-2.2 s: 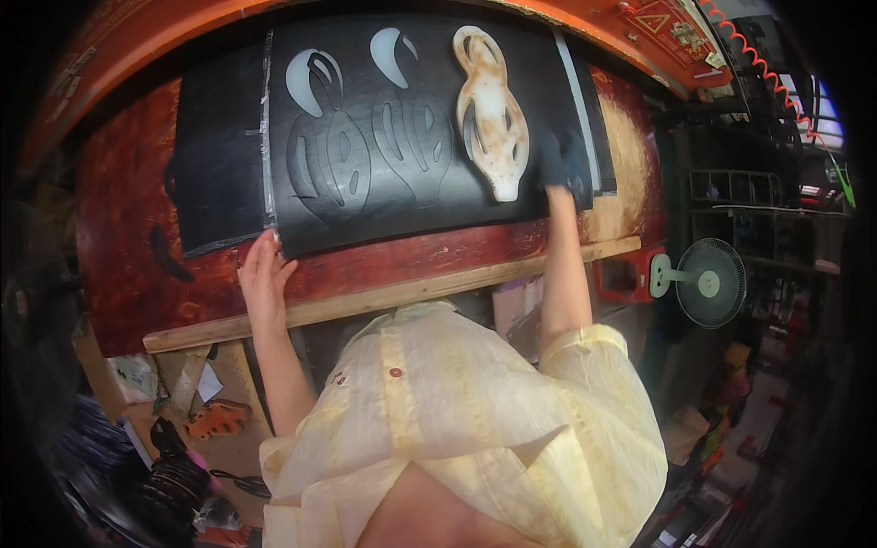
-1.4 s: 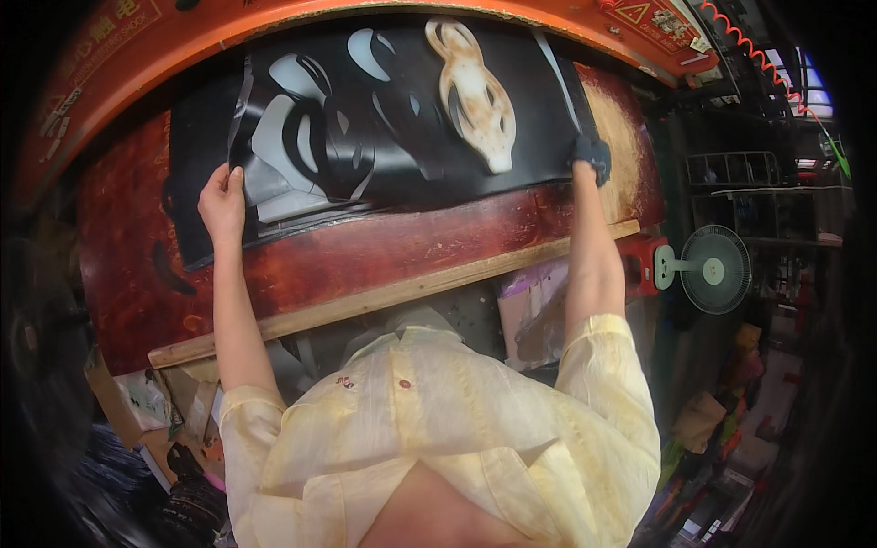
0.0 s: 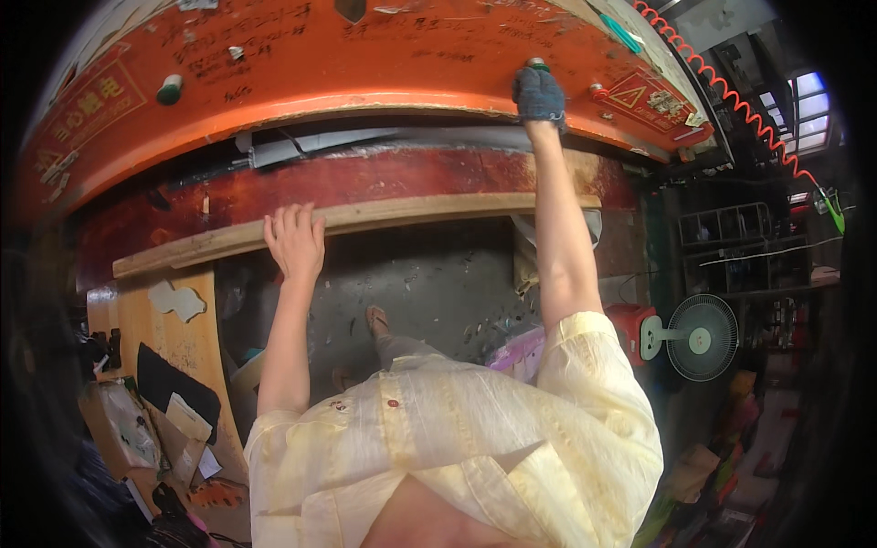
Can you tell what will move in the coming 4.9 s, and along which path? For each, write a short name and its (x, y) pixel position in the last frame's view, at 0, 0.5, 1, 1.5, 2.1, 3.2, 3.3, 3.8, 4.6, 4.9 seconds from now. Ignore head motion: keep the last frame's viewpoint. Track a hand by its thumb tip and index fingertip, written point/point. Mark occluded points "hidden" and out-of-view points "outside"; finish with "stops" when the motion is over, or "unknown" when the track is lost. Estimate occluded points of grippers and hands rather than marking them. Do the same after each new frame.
metal cutting die: (433, 105) (433, 105) (433, 105) (433, 105) (432, 93) (455, 101) (495, 115) (538, 137) (503, 118) (488, 128)
red sliding board with wooden edge: (377, 178) (387, 172) (385, 170) (358, 208) (333, 253) (378, 284) stops
small black crescent scrap: hidden hidden hidden hidden hidden hidden hidden hidden (491, 67) (470, 63)
left hand: (319, 209)/(308, 202) (313, 212)/(299, 196) (312, 208)/(296, 196) (321, 232)/(312, 229) (326, 216)/(316, 222) (343, 124)/(336, 101) (338, 123)/(333, 101) (423, 159)/(427, 127) (430, 112)/(423, 113) (483, 66)/(462, 80)
right hand: (515, 85)/(514, 85) (413, 257)/(413, 247) (429, 278)/(424, 267) (473, 150)/(480, 146) (399, 70)/(438, 57) (446, 62)/(462, 59) (508, 74)/(500, 69) (546, 110)/(533, 104) (488, 101)/(477, 99) (481, 103)/(469, 102)

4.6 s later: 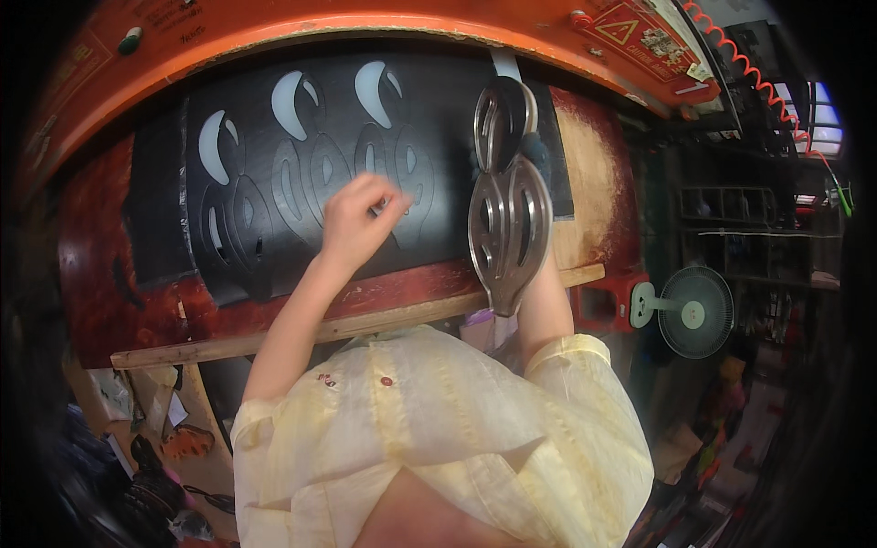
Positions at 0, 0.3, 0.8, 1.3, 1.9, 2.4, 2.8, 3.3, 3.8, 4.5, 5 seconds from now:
metal cutting die: (508, 195) (485, 212) (507, 216) (469, 142) (475, 137) (453, 108) (466, 108) (464, 128) stops
large black leather sheet: (343, 171) (343, 171) (343, 171) (343, 171) (344, 174) (338, 145) (337, 139) (355, 153) stops
red sliding board with wooden edge: (367, 292) (367, 292) (367, 292) (367, 292) (367, 292) (367, 292) (342, 256) (353, 229) (360, 210) (360, 231) (335, 258)
small black crescent scrap: (504, 116) (472, 123) (233, 145) (127, 277) stops
left hand: (409, 201)/(399, 199) (492, 124)/(459, 131) (218, 149)/(230, 151) (182, 301)/(169, 288) (165, 253)/(166, 250) (176, 202)/(153, 179) (276, 307)/(271, 300) (272, 300)/(267, 294) (287, 302)/(271, 291) (283, 315)/(272, 300) (283, 312)/(276, 315)
right hand: (492, 167)/(478, 150) (482, 171)/(467, 155) (508, 172)/(495, 155) (434, 94)/(472, 80) (460, 212)/(491, 194) (427, 165)/(453, 152) (437, 168)/(456, 158) (558, 119)/(538, 129) (415, 314)/(422, 298) (425, 299)/(430, 286) (499, 201)/(515, 194)

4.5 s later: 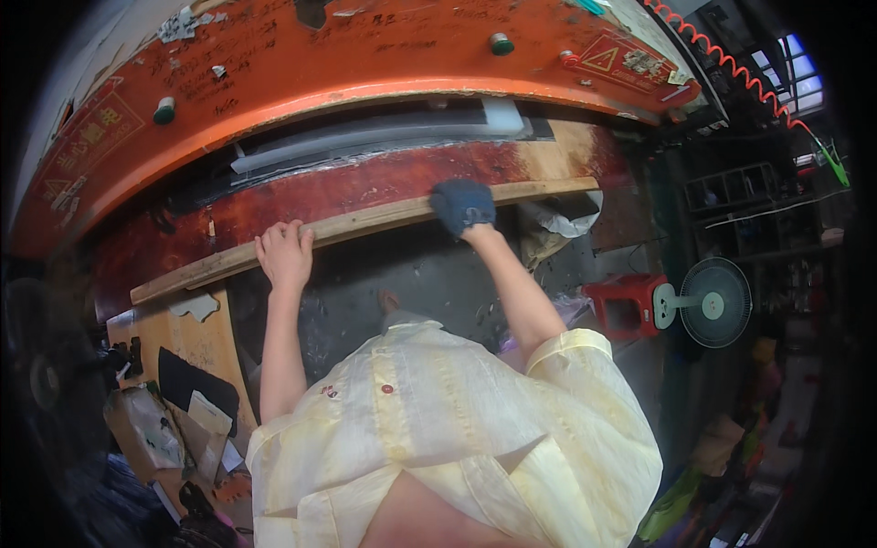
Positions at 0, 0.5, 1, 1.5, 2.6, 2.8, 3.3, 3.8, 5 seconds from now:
metal cutting die: (443, 91) (443, 91) (442, 91) (482, 87) (555, 145) (548, 112) stops
large black leather sheet: (370, 137) (370, 137) (370, 137) (370, 137) (351, 145) (356, 148) (353, 149) (361, 140) (354, 144)
red sliding board with wooden edge: (373, 186) (339, 190) (323, 209) (354, 210) (390, 197) stops
left hand: (308, 233)/(298, 224) (308, 225)/(302, 233) (312, 236)/(308, 237) (305, 241)/(303, 239) (415, 159)/(426, 173) (426, 137)/(432, 142) (430, 145)/(433, 147) (434, 142)/(447, 140) (425, 68)/(425, 75)
right hand: (437, 199)/(440, 193) (480, 118)/(493, 118) (405, 57)/(434, 46) (482, 52)/(471, 51) (542, 117)/(562, 114) (489, 124)/(490, 92) (452, 107)/(451, 102) (479, 104)/(471, 99) (482, 114)/(469, 113)

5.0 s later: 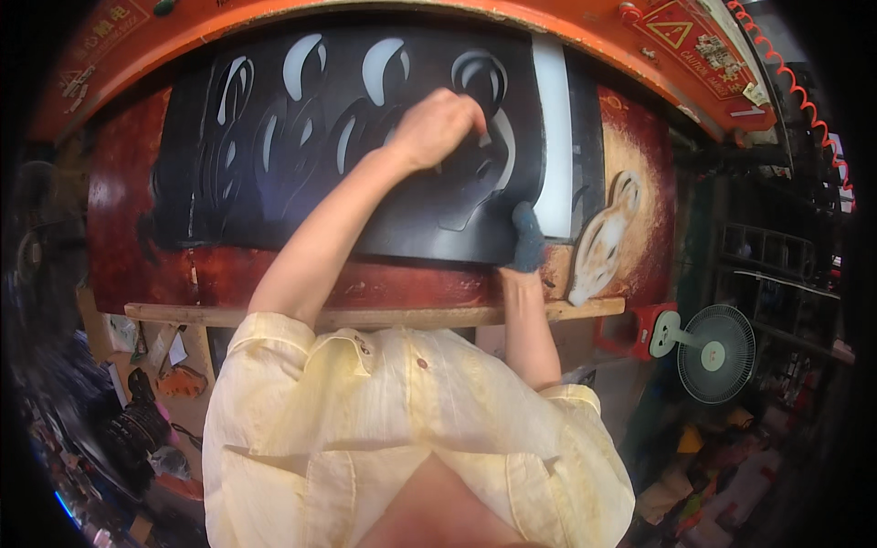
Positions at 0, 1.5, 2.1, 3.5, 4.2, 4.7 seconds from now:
large black leather sheet: (377, 144) (327, 156) (330, 146) (333, 128) (293, 131) (290, 188)
bunch of black slotted leather cutouts: hidden hidden (383, 146) (371, 136) (356, 205) (406, 241)
left hand: (462, 118)/(462, 123) (359, 231)/(361, 228) (367, 224)/(372, 219) (382, 152)/(382, 139) (352, 198)/(368, 186) (378, 192)/(421, 208)
right hand: (520, 204)/(507, 187) (431, 136)/(442, 146) (415, 150)/(415, 146) (415, 139)/(437, 133) (460, 183)/(474, 168) (421, 187)/(429, 183)

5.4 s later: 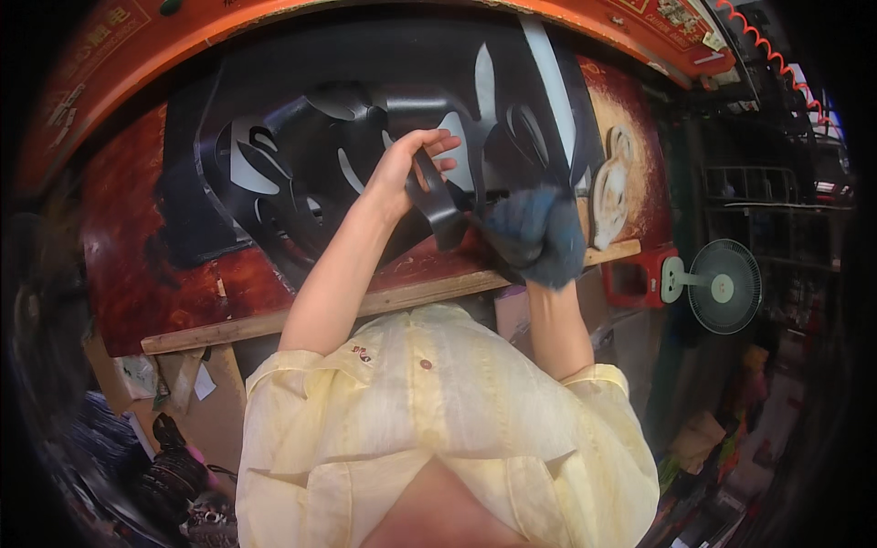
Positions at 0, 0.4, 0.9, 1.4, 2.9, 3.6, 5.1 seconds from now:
large black leather sheet: (370, 137) (370, 137) (403, 146) (286, 133) (286, 133) (286, 133) (390, 171)
bunch of black slotted leather cutouts: (473, 219) (464, 230) (603, 331) (76, 445) (169, 297) (247, 500) (247, 499)
left hand: (426, 132)/(444, 141) (377, 136)/(389, 152) (452, 105)/(446, 99) (213, 282)/(215, 265) (177, 201)/(177, 191) (246, 491)/(245, 486) (333, 230)/(326, 213)
right hand: (546, 201)/(518, 212) (559, 164)/(528, 173) (614, 221)/(590, 228) (162, 183)/(143, 185) (177, 217)/(172, 206) (243, 473)/(239, 462) (416, 212)/(403, 200)

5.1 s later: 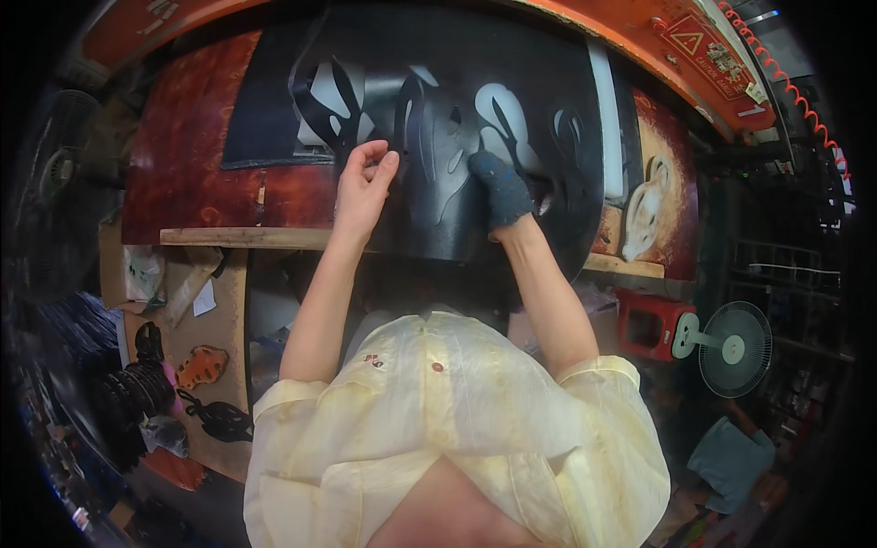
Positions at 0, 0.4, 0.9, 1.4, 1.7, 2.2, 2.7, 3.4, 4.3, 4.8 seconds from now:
large black leather sheet: (452, 130) (450, 113) (466, 140) (452, 137) (455, 152) (451, 130) (444, 130) (435, 150) stops
black slotted leather cutout: (438, 151) (439, 197) (425, 203) (419, 167) (432, 191) (425, 186) (429, 178) (340, 199) (449, 172) (350, 265)
left hand: (393, 155)/(387, 147) (448, 176)/(449, 156) (438, 177)/(434, 170) (362, 165)/(377, 175) (463, 131)/(447, 126) (437, 120)/(435, 123) (405, 142)/(408, 126) (335, 182)/(345, 183) (337, 124)/(347, 126) (256, 289)/(276, 261)
right hand: (468, 170)/(458, 158) (474, 171)/(459, 164) (451, 168)/(447, 163) (462, 158)/(455, 148) (459, 175)/(453, 167) (434, 161)/(439, 155) (449, 167)/(451, 164) (364, 188)/(360, 184) (446, 147)/(440, 136) (348, 250)/(333, 235)

